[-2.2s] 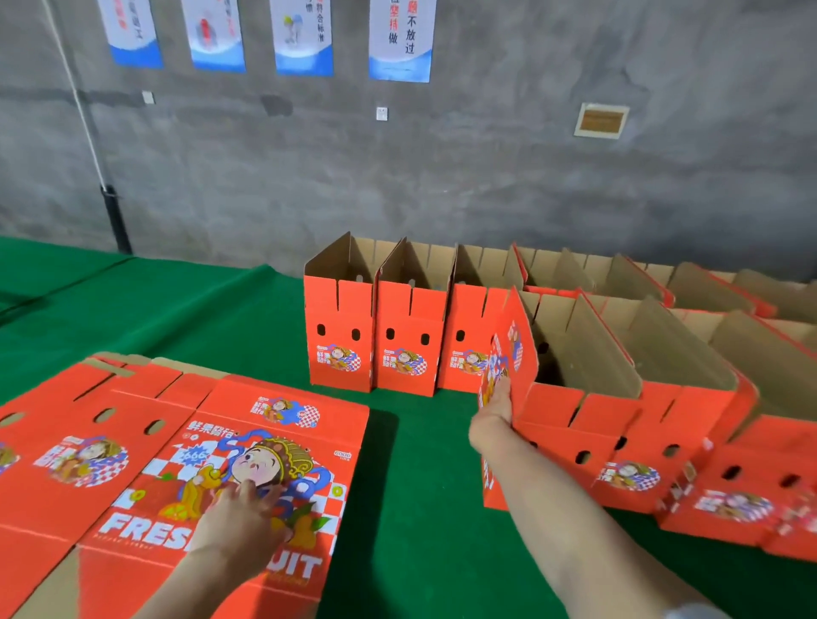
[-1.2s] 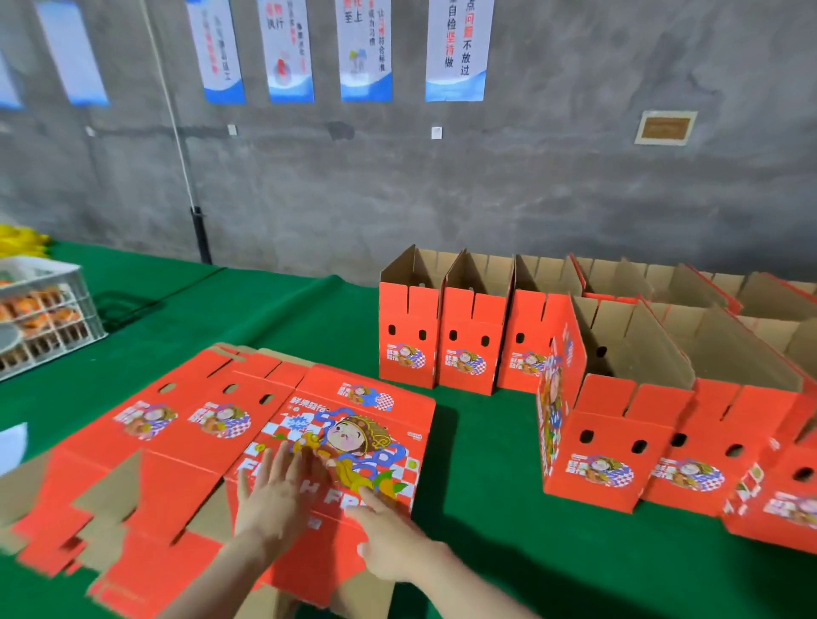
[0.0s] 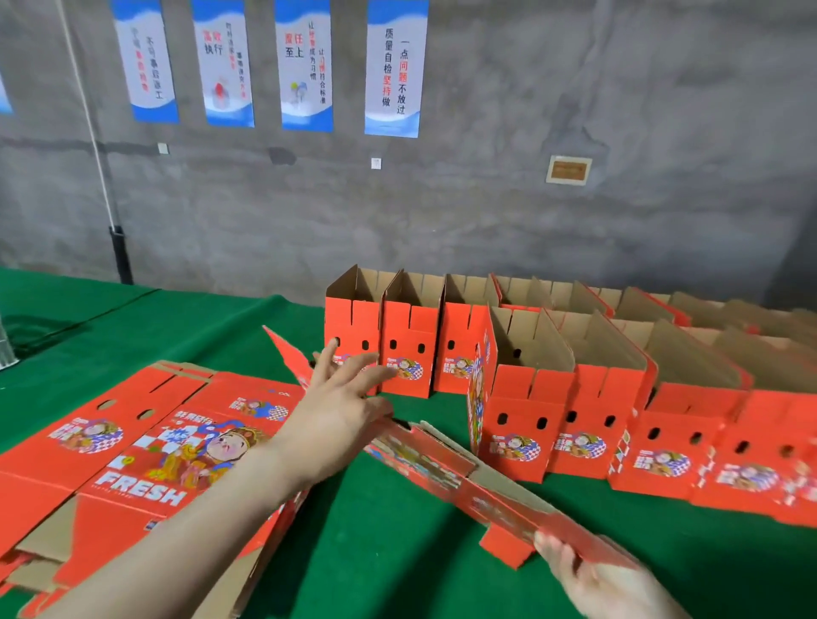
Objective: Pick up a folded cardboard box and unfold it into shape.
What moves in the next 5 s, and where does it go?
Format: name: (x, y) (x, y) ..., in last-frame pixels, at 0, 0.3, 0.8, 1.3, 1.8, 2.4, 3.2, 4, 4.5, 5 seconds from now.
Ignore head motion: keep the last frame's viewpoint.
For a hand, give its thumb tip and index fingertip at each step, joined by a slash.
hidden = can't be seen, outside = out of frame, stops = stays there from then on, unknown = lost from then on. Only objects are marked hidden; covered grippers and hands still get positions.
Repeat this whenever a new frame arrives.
red cardboard fruit box: (447, 466) (476, 465) (517, 497) (502, 519) (538, 524) (559, 539) (559, 523) (559, 517) (542, 517) (543, 542)
left hand: (366, 452)/(374, 427) (458, 409)/(445, 406) (519, 418)/(506, 420) (490, 404)/(452, 417) (399, 401)/(416, 403) (403, 411)/(410, 394) (428, 448)/(463, 364) (455, 483)/(481, 385) (438, 453)/(510, 413) (453, 441)/(460, 391)
right hand: outside (654, 511)/(607, 513) (606, 471)/(616, 444) (599, 463)/(599, 480) (667, 481)/(713, 551) (669, 509)/(677, 535) (648, 498)/(661, 414) (623, 385)/(593, 382) (596, 449)/(599, 420) (634, 461)/(599, 444)

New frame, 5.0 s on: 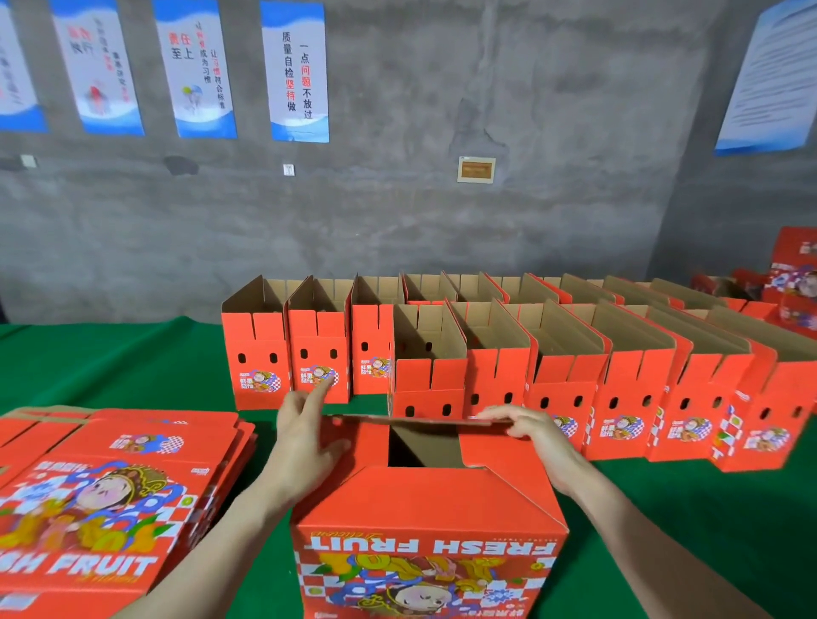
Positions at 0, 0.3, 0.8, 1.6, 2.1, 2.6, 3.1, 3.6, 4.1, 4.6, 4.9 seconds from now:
red cardboard fruit box: (428, 523) (432, 533) (431, 536) (436, 537) (441, 534) (433, 531) (391, 489) (377, 466) (340, 538) (323, 547) (307, 538)
left hand: (340, 442)/(344, 391) (369, 422)/(371, 411) (394, 467)/(366, 411) (396, 465)/(368, 415) (397, 464)/(377, 415) (375, 426)/(347, 398) (299, 376)/(276, 420) (254, 415)/(261, 424) (289, 395)/(289, 395) (300, 451)/(281, 479) (308, 498)/(266, 478)
right hand: (507, 431)/(475, 421) (474, 445)/(472, 426) (463, 469)/(459, 407) (475, 459)/(463, 408) (474, 464)/(473, 411) (488, 432)/(501, 394) (504, 439)/(483, 480) (455, 490)/(472, 428) (365, 603)/(363, 525) outside/(321, 618) outside

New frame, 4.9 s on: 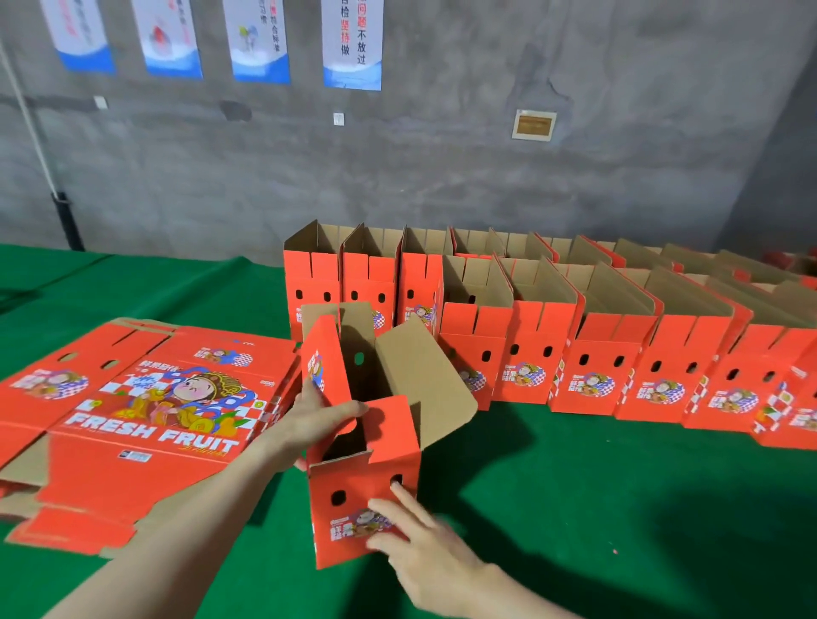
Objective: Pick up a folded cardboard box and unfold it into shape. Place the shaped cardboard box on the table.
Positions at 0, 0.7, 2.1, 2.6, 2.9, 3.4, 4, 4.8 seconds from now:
red cardboard fruit box: (366, 434) (336, 413) (366, 297) (366, 312) (431, 275) stops
red cardboard fruit box: (140, 408) (140, 408) (145, 408) (137, 414) (142, 423) (207, 462) (363, 405) (459, 405)
left hand: (370, 401)/(331, 386) (336, 382)/(356, 359) (248, 399)/(236, 381) (178, 445)/(175, 414) (187, 463)/(187, 424) (233, 482)/(258, 452) (297, 358)/(272, 374) (443, 334)/(436, 331)
right hand: (394, 555)/(371, 537) (378, 451)/(381, 400) (388, 340)/(359, 285) (384, 326)/(380, 313) (282, 396)/(271, 372) (316, 490)/(316, 491) (479, 441)/(466, 436) (527, 380)/(539, 353)

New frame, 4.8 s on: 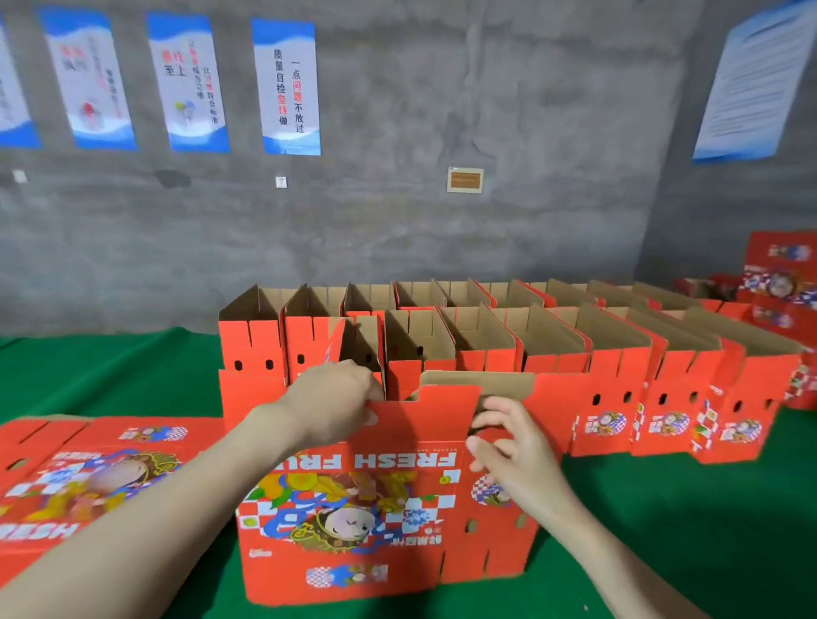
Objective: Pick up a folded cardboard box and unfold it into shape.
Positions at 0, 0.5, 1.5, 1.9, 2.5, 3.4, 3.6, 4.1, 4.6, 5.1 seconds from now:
red cardboard fruit box: (396, 485) (389, 505) (422, 496) (416, 495) (420, 503) (419, 506) (420, 502) (419, 502) (422, 518) (422, 525)
left hand: (378, 405)/(371, 402) (359, 411)/(360, 390) (290, 416)/(258, 356) (319, 449)/(306, 406) (324, 456)/(329, 413) (354, 406)/(355, 420) (360, 427)/(379, 406) (358, 433)/(368, 374) (379, 408)/(377, 415) (393, 452)/(381, 395)
right hand: (466, 443)/(474, 414) (468, 445)/(487, 452) (500, 440)/(505, 450) (491, 453)/(516, 405) (478, 401)/(473, 368) (487, 407)/(468, 389) (489, 415)/(472, 412) (483, 428)/(487, 440) (480, 410)/(469, 408) (470, 457)/(439, 418)

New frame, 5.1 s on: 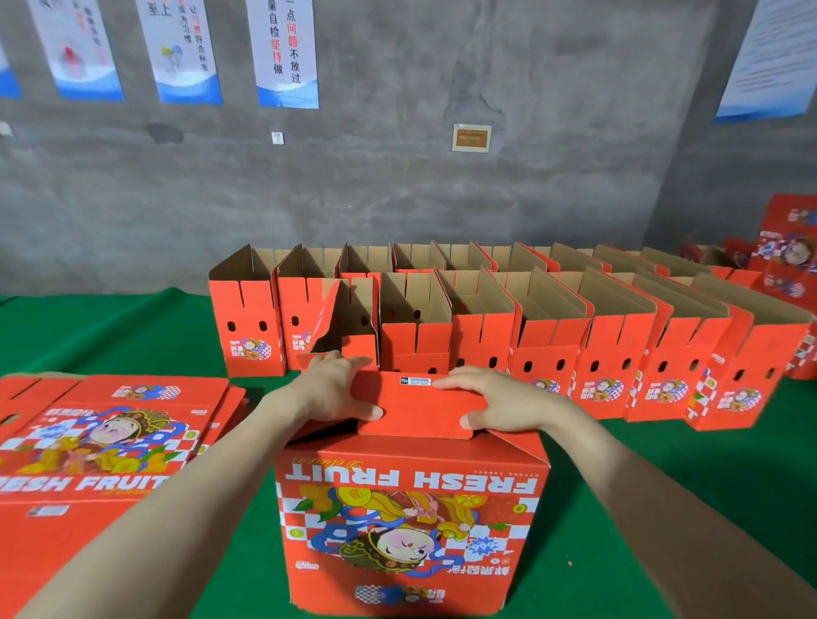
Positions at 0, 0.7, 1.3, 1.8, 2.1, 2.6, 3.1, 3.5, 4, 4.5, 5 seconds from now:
red cardboard fruit box: (408, 485) (408, 488) (405, 491) (399, 491) (401, 490) (396, 486) (408, 429) (408, 458) (406, 432) (381, 462) (268, 384)
left hand: (381, 413)/(370, 357) (380, 415)/(369, 362) (371, 417)/(368, 365) (363, 380)/(365, 364) (368, 385)/(366, 360) (329, 383)/(310, 410) (320, 345)/(307, 392) (290, 415)/(297, 444) (272, 536)/(301, 500) (300, 441)/(296, 433) (141, 358)/(173, 375)
right hand: (460, 421)/(429, 381) (459, 417)/(432, 383) (476, 415)/(449, 377) (447, 373)/(434, 346) (398, 449)/(385, 410) (495, 397)/(509, 383) (522, 372)/(513, 413) (546, 436)/(522, 414) (506, 517)/(515, 385) (430, 534)/(400, 440) (277, 483)/(244, 371)

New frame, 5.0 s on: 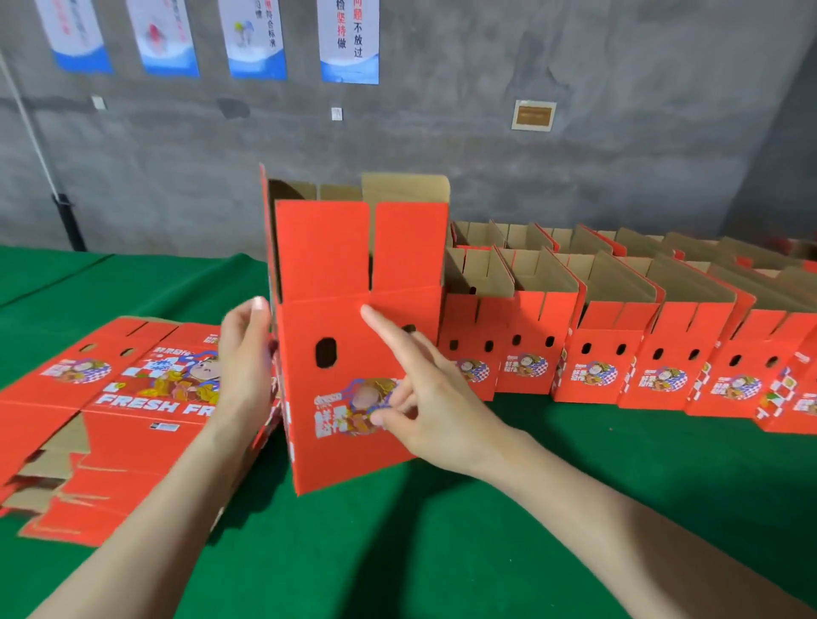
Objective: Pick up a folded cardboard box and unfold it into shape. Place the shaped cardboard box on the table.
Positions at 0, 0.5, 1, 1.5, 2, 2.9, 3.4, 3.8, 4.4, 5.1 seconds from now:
red cardboard fruit box: (357, 332) (251, 288) (326, 290) (334, 311) (342, 321) (334, 317) (334, 317) (334, 317) (334, 317) hidden
red cardboard fruit box: (140, 396) (140, 396) (140, 396) (140, 396) (140, 396) (135, 396) (129, 409) (122, 424) (93, 320) (303, 322)
left hand: (261, 297)/(282, 316) (190, 323)/(207, 305) (266, 384)/(261, 348) (283, 429)/(299, 402) (260, 421)/(292, 389) (199, 404)/(189, 381) (164, 464)/(180, 423) (149, 474)/(164, 437) (32, 293)/(51, 287) (231, 309)/(204, 272)
right hand: (375, 409)/(362, 307) (264, 352)/(249, 272) (321, 339)/(316, 277) (338, 345)/(319, 296) (355, 392)/(340, 356) (289, 332)/(266, 303) (271, 441)/(259, 404) (247, 485)/(213, 441) (233, 354)/(220, 344) (444, 291)/(437, 278)

